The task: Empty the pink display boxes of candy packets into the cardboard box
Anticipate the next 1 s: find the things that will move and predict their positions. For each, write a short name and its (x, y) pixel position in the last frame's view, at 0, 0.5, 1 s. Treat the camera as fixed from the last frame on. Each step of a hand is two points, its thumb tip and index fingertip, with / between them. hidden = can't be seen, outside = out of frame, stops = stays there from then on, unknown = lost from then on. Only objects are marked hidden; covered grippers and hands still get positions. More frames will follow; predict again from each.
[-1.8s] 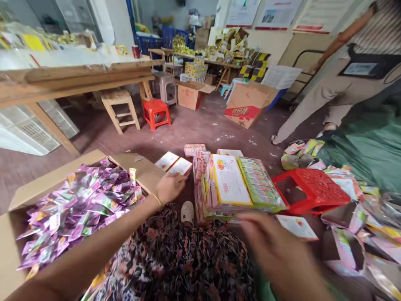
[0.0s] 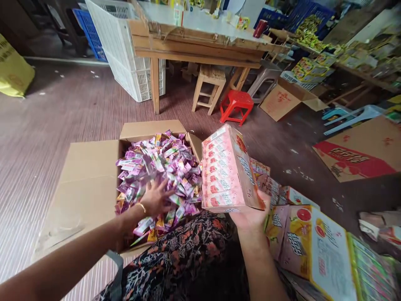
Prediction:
pink candy display box: (231, 170) (224, 181) (214, 187)
left hand: (173, 210)/(175, 191) (179, 207)/(183, 191) (150, 173)/(150, 167)
right hand: (259, 190)/(246, 181) (231, 196)/(227, 179) (237, 202)/(226, 196)

